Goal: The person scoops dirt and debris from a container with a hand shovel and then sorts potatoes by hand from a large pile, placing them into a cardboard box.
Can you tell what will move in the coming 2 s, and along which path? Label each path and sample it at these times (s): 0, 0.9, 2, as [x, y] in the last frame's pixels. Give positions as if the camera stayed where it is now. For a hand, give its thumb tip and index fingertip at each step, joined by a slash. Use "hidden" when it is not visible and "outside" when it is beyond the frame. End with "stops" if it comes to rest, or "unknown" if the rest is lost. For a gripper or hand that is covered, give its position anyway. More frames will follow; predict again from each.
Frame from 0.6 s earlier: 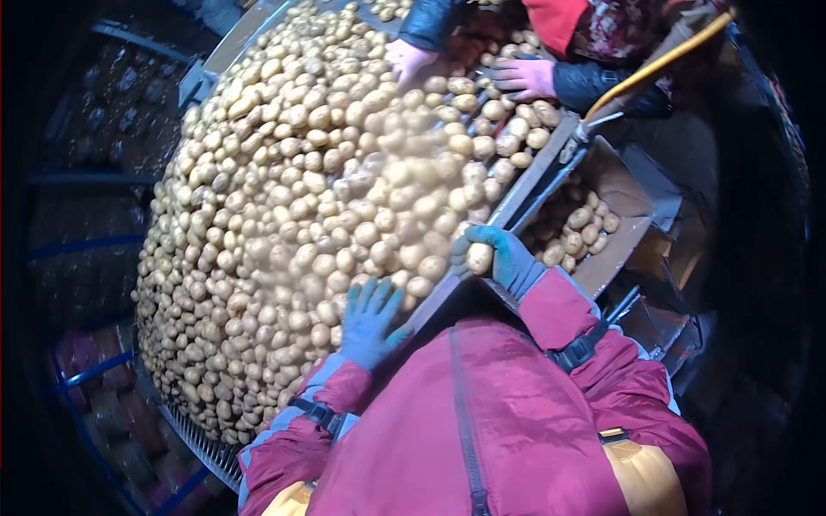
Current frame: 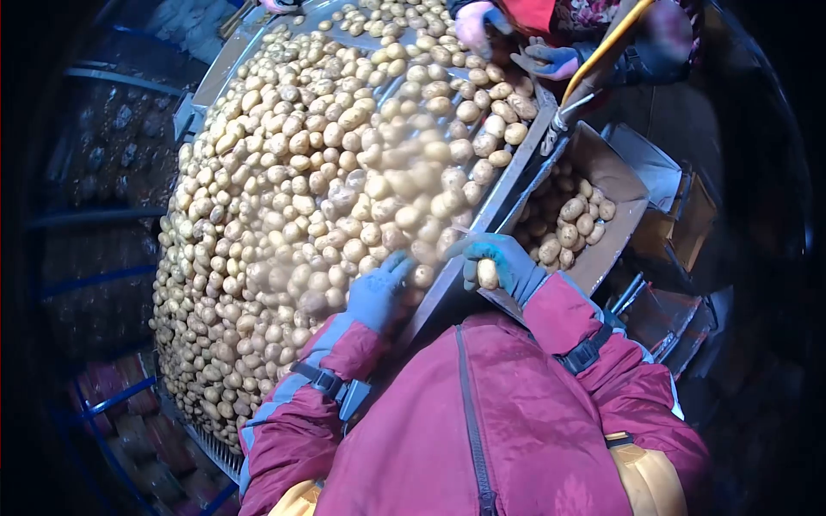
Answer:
small oval yellow potato: [487, 273] [450, 269] hidden
large round yellow potato: hidden [392, 244] [504, 250]
left hand: [399, 285]/[410, 263] [384, 240]/[395, 227] [481, 246]/[487, 249]
right hand: [471, 252]/[456, 253] [437, 232]/[418, 243] [497, 275]/[505, 227]

